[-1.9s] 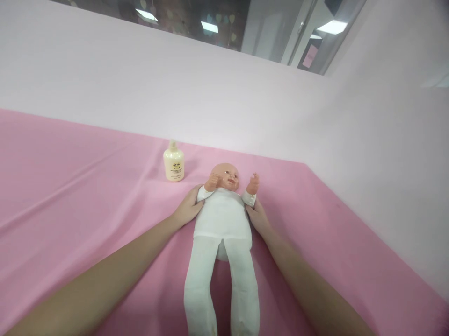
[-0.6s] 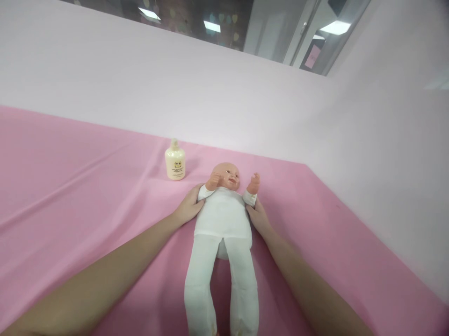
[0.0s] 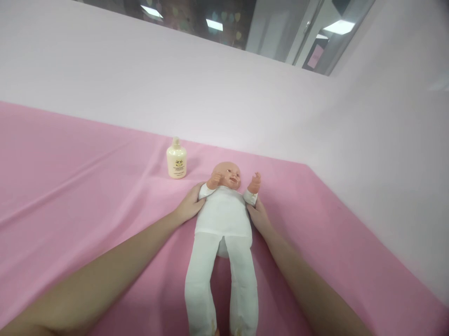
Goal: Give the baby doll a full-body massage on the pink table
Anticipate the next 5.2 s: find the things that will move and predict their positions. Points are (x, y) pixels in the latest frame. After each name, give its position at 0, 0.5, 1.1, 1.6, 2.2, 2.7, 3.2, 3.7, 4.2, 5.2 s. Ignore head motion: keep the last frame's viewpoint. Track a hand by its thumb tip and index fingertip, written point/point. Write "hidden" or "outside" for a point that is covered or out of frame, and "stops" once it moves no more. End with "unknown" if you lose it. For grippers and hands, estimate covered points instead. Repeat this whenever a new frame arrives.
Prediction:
left hand: (207, 198)/(209, 183) (206, 198)/(209, 183) (207, 197)/(210, 183) (207, 197)/(210, 183) (204, 201)/(213, 187) (202, 189)/(200, 180) unknown

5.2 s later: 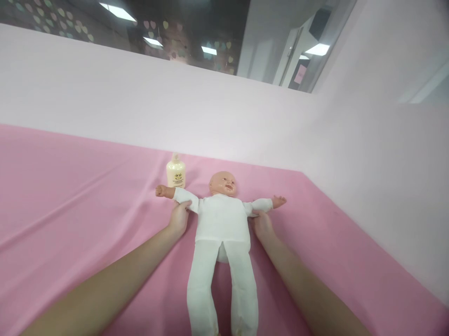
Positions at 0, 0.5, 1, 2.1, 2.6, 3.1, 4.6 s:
left hand: (191, 200)/(189, 191) (206, 207)/(207, 196) (190, 195)/(194, 192) unknown

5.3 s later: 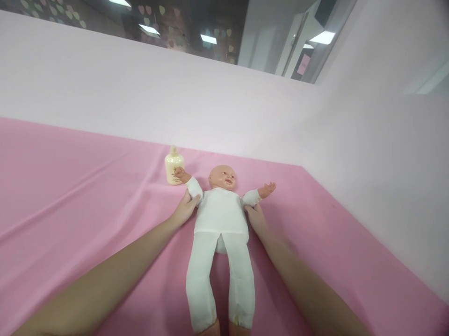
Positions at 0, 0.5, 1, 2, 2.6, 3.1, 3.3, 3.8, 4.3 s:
left hand: (200, 194)/(199, 188) (200, 194)/(199, 186) (200, 194)/(199, 188) (201, 194)/(199, 188) (201, 194)/(198, 187) (200, 194)/(198, 188) (200, 194)/(198, 187) (200, 194)/(198, 187) (206, 202)/(210, 190)

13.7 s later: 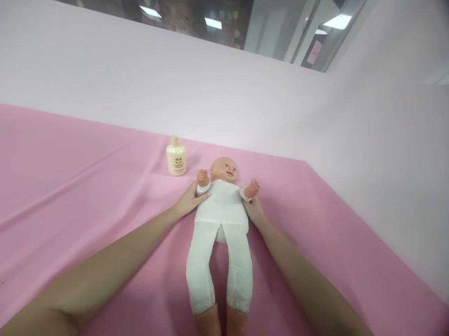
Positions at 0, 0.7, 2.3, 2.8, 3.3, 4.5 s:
left hand: (210, 193)/(208, 184) (203, 184)/(203, 180) (208, 192)/(208, 183) stops

